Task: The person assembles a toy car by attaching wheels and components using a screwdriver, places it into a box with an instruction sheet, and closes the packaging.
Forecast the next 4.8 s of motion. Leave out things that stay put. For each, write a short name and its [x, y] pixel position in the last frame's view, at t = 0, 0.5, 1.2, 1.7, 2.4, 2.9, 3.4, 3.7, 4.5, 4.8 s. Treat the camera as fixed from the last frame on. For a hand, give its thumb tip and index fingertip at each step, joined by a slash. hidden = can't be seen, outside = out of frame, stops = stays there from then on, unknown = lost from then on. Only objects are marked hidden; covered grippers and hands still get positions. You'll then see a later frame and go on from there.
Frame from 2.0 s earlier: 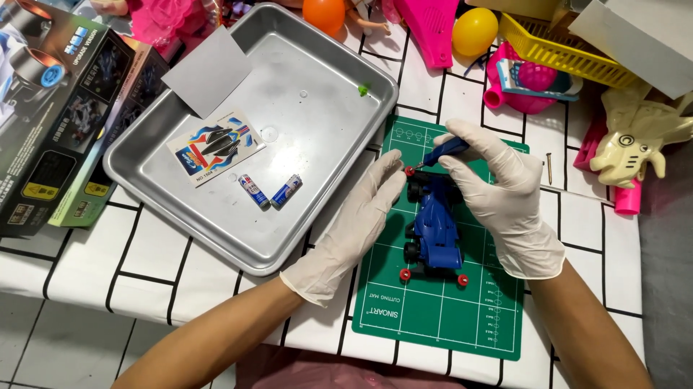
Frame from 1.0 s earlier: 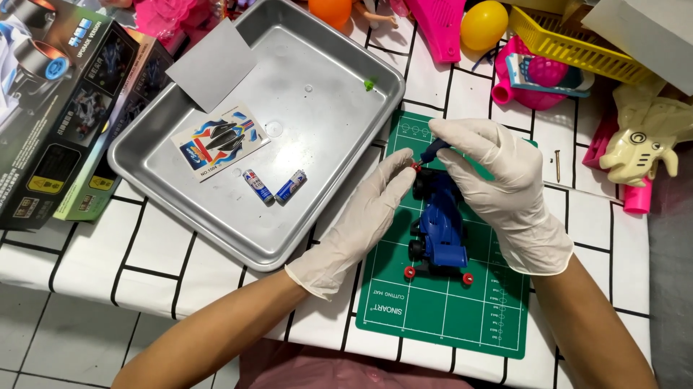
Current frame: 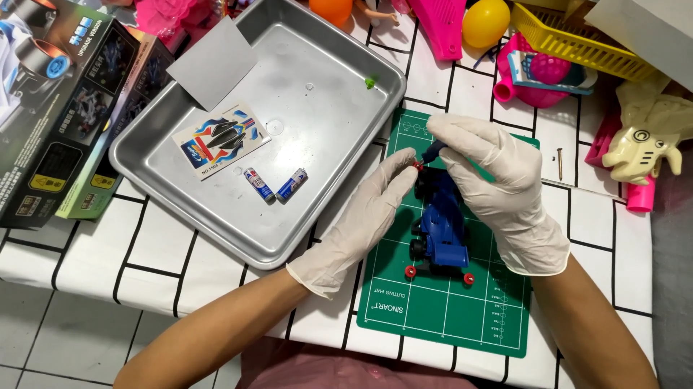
blue-handled screwdriver: [432, 151] [433, 152] [434, 152] [441, 149] [477, 143] [588, 169] [586, 174] [587, 174] [540, 225] [536, 224]
left hand: [411, 169]/[412, 148] [412, 170]/[412, 148] [413, 166]/[412, 148] [411, 168]/[412, 149] [408, 176]/[409, 154] [236, 147]/[233, 133] [219, 148]/[221, 130] [222, 138]/[228, 105] [455, 205]/[477, 150] [452, 205]/[477, 149]
right hand: [442, 148]/[435, 130] [441, 148]/[437, 125] [436, 144]/[434, 120] [431, 150]/[435, 121] [469, 149]/[486, 109] [597, 167]/[610, 138] [591, 171]/[601, 144] [594, 170]/[604, 145] [533, 236]/[566, 200] [524, 235]/[559, 200]

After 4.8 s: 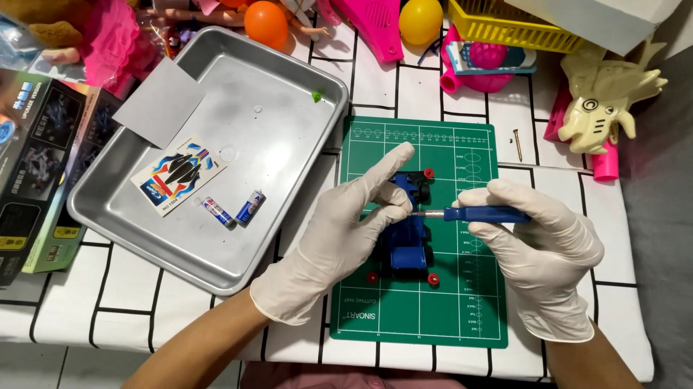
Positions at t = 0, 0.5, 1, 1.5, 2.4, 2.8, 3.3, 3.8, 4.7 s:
blue-handled screwdriver: [476, 214] [471, 217] [471, 218] [487, 204] [461, 155] [456, 158] [453, 159] [451, 160] [457, 161]
left hand: [398, 206]/[404, 149] [401, 211]/[407, 155] [401, 206]/[402, 157] [396, 203]/[391, 147] [420, 242]/[408, 204] [422, 242]/[407, 206] [421, 241]/[406, 207] [421, 241]/[405, 208] [421, 241]/[399, 215]
right hand: [468, 226]/[493, 187] [460, 226]/[493, 187] [460, 227]/[497, 187] [483, 210]/[519, 166] [459, 158]/[474, 126] [451, 160]/[466, 130] [450, 162]/[462, 136] [451, 164]/[462, 135] [465, 161]/[472, 136]

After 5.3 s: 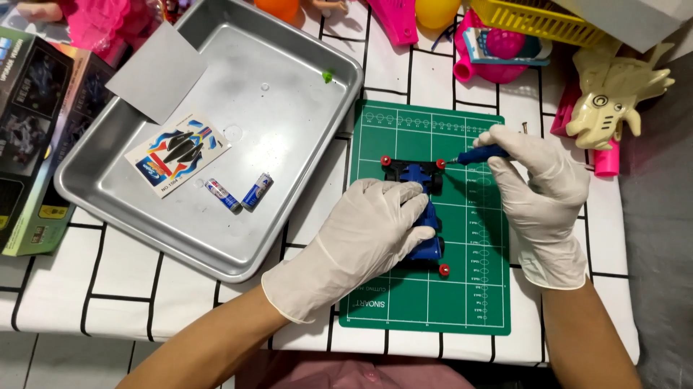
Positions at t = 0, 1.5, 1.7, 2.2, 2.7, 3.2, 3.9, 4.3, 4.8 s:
blue-handled screwdriver: [480, 155] [481, 162] [482, 160] [485, 164] [487, 165] [532, 153] [548, 136] [519, 165] [512, 166]
left hand: [435, 230]/[415, 203] [435, 231]/[417, 203] [435, 231]/[417, 203] [435, 232]/[417, 202] [433, 233]/[425, 198] [432, 233]/[425, 197] [426, 231]/[423, 198] [424, 221]/[426, 186] [413, 206]/[419, 183]
right hand: [493, 151]/[499, 130] [487, 162]/[499, 138] [486, 163]/[503, 133] [484, 167]/[509, 131] [478, 170]/[502, 135] [520, 147]/[544, 138] [550, 136]/[562, 141] [519, 170]/[523, 159] [513, 176]/[515, 164]

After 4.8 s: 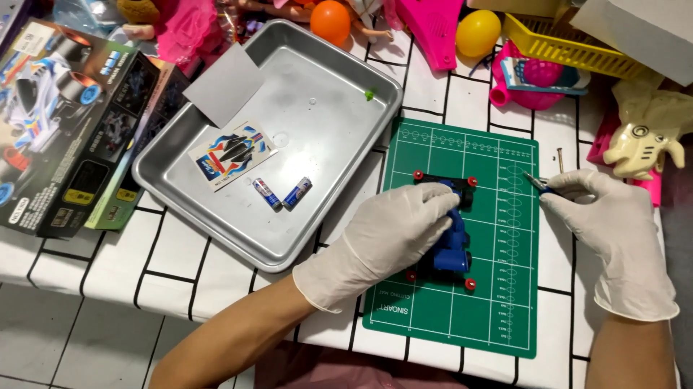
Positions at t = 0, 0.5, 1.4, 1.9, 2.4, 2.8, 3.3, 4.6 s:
blue toy car: [447, 230] [445, 227] [449, 230] [454, 220] [442, 205] [361, 149] [432, 163] [443, 180]
blue-handled screwdriver: [547, 189] [550, 185] [566, 203] stops
gray cardboard box base: [641, 36] [641, 36] [641, 36] outside [682, 44] [489, 169] [449, 222] [454, 216]
left hand: [446, 217]/[452, 196] [436, 221]/[404, 222] [465, 236]/[424, 234] [463, 228]/[434, 219] [444, 208]/[419, 207] [353, 150]/[340, 150] [432, 165]/[412, 167] [438, 179]/[429, 171]
right hand: [547, 199]/[550, 187] [546, 188]/[548, 176] [669, 93]/outside outside [670, 139]/[684, 128] [516, 278]/[522, 269] [479, 313]/[480, 304] [469, 203]/[462, 185]

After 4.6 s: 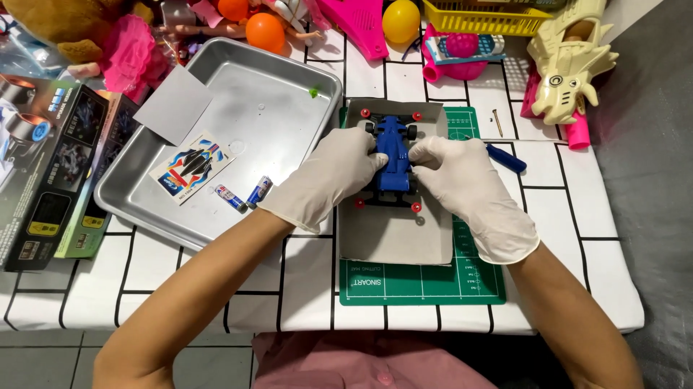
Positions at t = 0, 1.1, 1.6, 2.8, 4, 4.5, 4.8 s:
colorful sticker sheet: [192, 168] [192, 168] [187, 168] [267, 152] [390, 215] stops
printed Mars Adventurer box lid: outside outside outside outside outside outside [586, 36]
left hand: [384, 155]/[377, 151] [358, 211]/[349, 216] [178, 196]/[153, 183] [221, 172]/[219, 144] [322, 200]/[329, 181] [389, 101]/outside [415, 104]/outside
right hand: [417, 172]/[407, 157] [409, 173]/[400, 155] [446, 144]/[441, 129] [454, 139]/[446, 128] outside unknown

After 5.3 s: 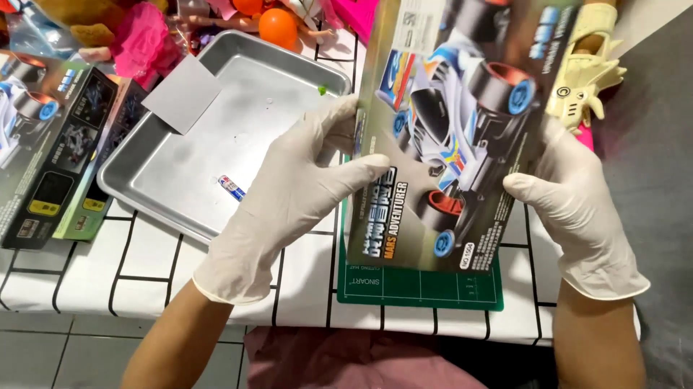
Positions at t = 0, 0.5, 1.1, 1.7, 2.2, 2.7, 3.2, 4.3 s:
printed Mars Adventurer box lid: [455, 130] [413, 168] [406, 167] [408, 192] [416, 196] [413, 197] [412, 197] [423, 204]
left hand: [383, 162]/[374, 100] [371, 183]/[352, 143] [372, 163]/[371, 145] [373, 163]/[345, 142] [400, 110]/[359, 124] [399, 111]/[358, 124] [384, 132]/[372, 126] [425, 118]/[406, 103]
right hand: [505, 182]/[497, 102] [465, 189]/[458, 141] [461, 176]/[458, 140] [461, 183]/[449, 158] [462, 180]/[454, 169] [463, 181]/[459, 169] [462, 179]/[460, 170] [471, 183]/[472, 177]

